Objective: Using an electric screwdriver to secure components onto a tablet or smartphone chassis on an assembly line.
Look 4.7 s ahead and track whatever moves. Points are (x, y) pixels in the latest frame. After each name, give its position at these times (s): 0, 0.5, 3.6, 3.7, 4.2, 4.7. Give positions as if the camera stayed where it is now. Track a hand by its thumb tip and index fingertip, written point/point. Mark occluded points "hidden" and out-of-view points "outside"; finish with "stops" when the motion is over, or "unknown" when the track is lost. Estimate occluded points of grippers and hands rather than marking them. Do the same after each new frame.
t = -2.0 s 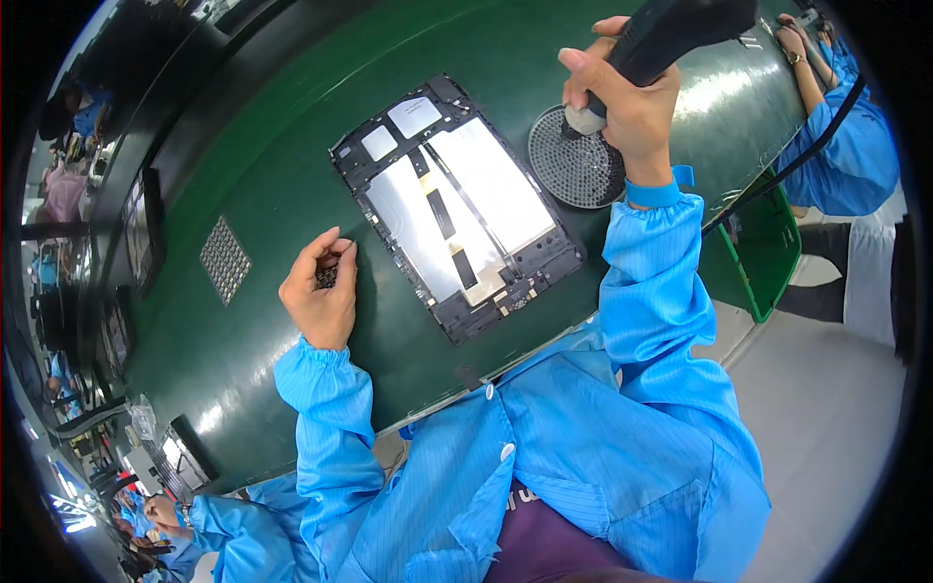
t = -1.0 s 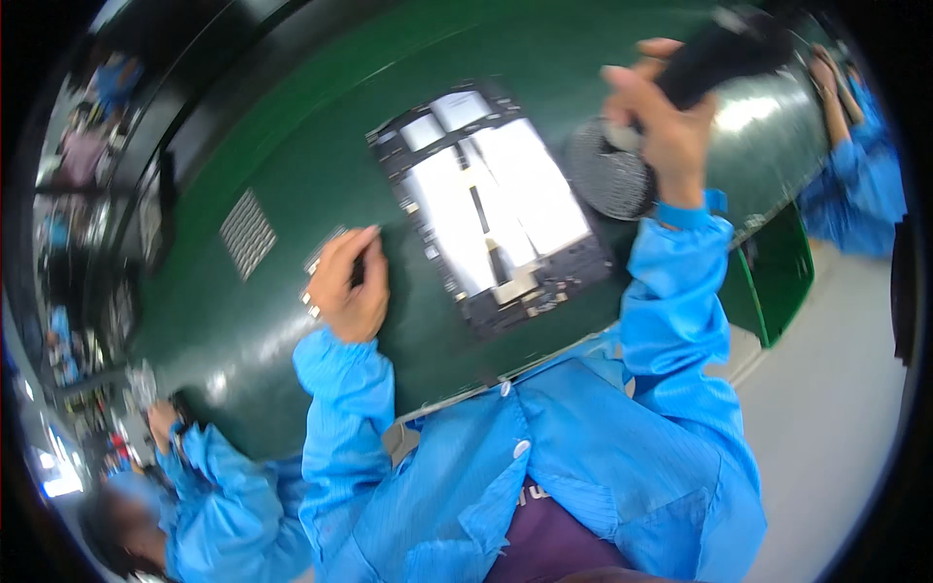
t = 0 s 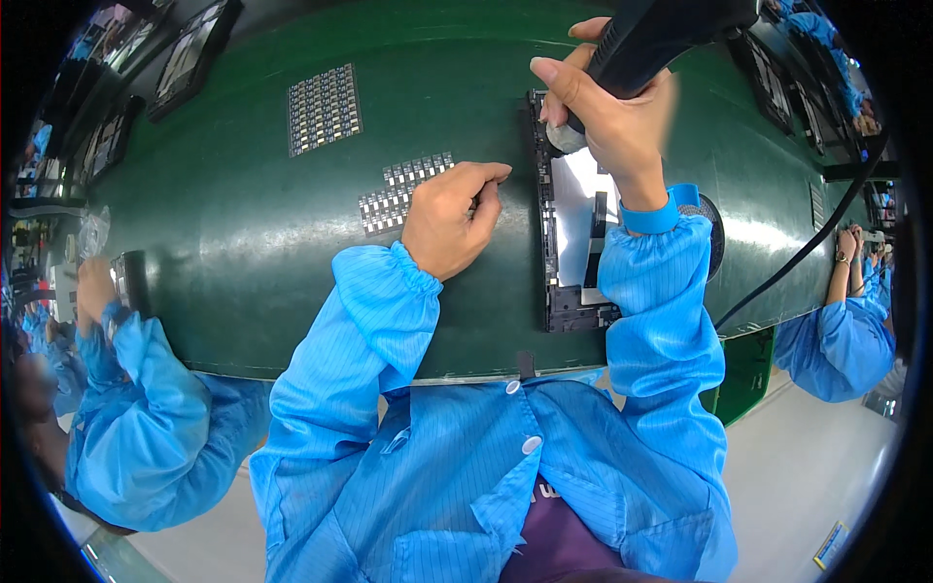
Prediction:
black electric screwdriver: (641, 47) (629, 47) hidden (737, 176) (826, 224) (783, 178)
black and silver tablet chassis: (590, 216) (590, 216) (590, 216) (590, 216) (583, 209) outside
left hand: (493, 183)/(506, 169) (485, 180)/(499, 163) (500, 190)/(507, 173) (491, 192)/(499, 175) (580, 338)/(605, 304) (474, 39)/(477, 12)
right hand: (541, 66)/(567, 33) (520, 78)/(547, 50) (540, 70)/(522, 18) (557, 73)/outside (791, 195)/(814, 181) (766, 177)/(795, 166)

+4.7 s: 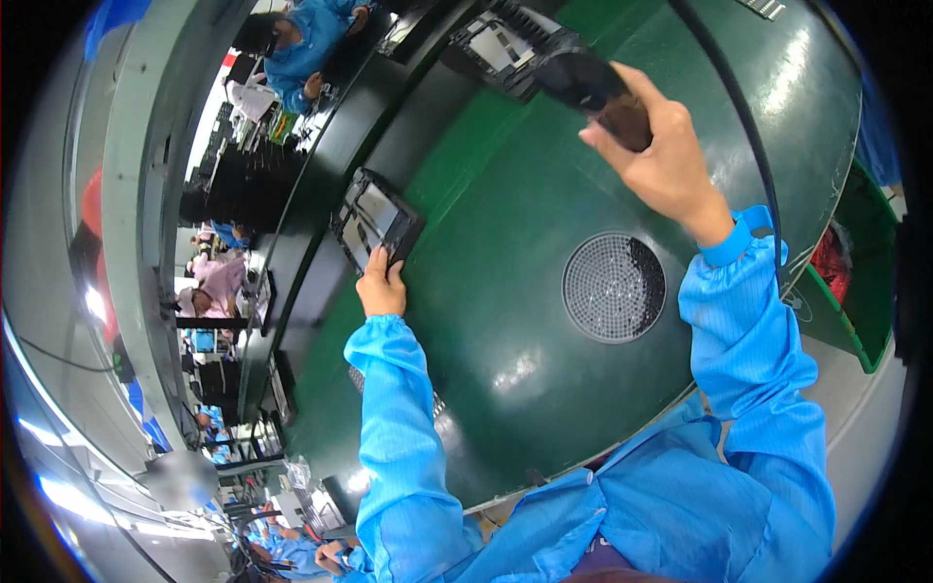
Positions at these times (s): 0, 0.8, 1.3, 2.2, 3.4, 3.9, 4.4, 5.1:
black electric screwdriver: (605, 99) (562, 143) (586, 113) (647, 80) (585, 166) (571, 169) (562, 195) (366, 314)
black and silver tablet chassis: (375, 222) (353, 257) stops
black and silver tablet chassis: (507, 47) (503, 43) (477, 177) (500, 325) (516, 329) stops
left hand: (399, 265)/(383, 249) (494, 119)/(494, 90) (454, 283)/(450, 234) (450, 313)/(410, 298) (466, 323)/(467, 311) (437, 346)/(426, 339) (460, 342)/(459, 338) (464, 325)/(464, 327)
right hand: (592, 131)/(595, 66) (581, 160)/(582, 114) (588, 138)/(598, 94) (602, 108)/(616, 77) (535, 218)/(543, 181) (527, 225)/(538, 189) (515, 230)/(519, 177) (363, 349)/(357, 317)

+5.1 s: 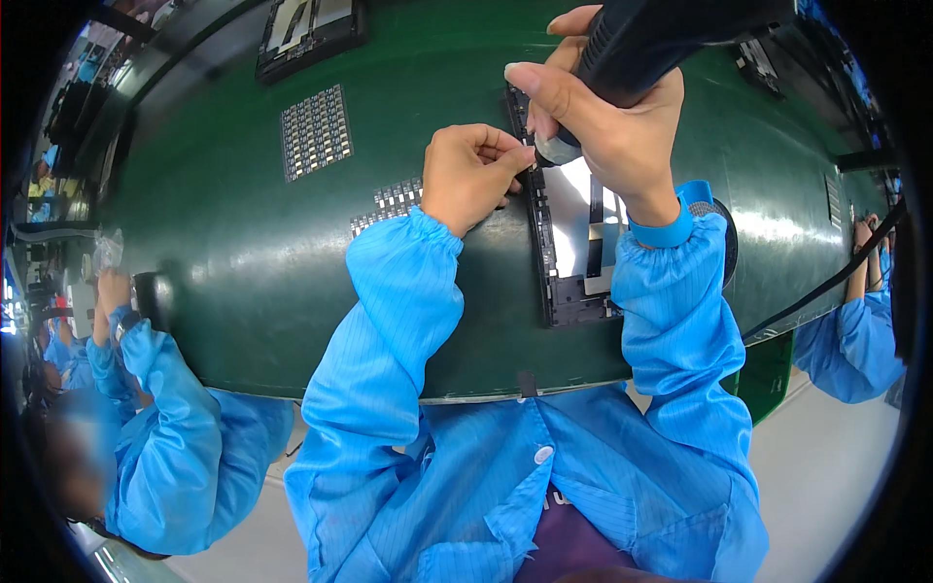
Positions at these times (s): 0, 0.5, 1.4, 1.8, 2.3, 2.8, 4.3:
black electric screwdriver: (634, 51) (627, 51) (636, 71) (831, 188) (777, 178) (781, 183) (585, 46)
partly used panel of small circuit boards: (391, 206) (391, 206) (424, 222) (433, 231) (448, 211) (448, 200) (461, 189)
left hand: (532, 155)/(521, 157) (530, 156)/(524, 157) (404, 231)/(383, 195) (404, 225)/(393, 204) (424, 204)/(416, 202) (434, 197)/(430, 190) (456, 185)/(457, 179)
right hand: (530, 70)/(560, 29) (519, 67)/(550, 38) (732, 84)/(560, 46) (878, 250)/(818, 139) (829, 228)/(783, 157) (817, 238)/(768, 166) (688, 15)/(531, 18)

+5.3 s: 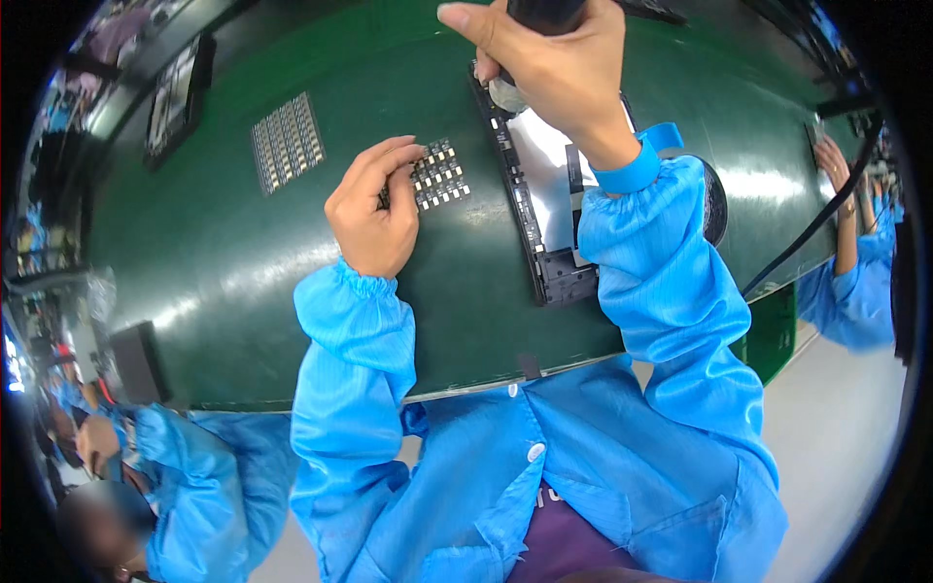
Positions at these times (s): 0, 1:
black electric screwdriver: (539, 20) (707, 131)
black and silver tablet chassis: (561, 182) outside
left hand: (401, 163)/(412, 147) (476, 30)/(454, 2)
right hand: outside (641, 146)/(652, 104)

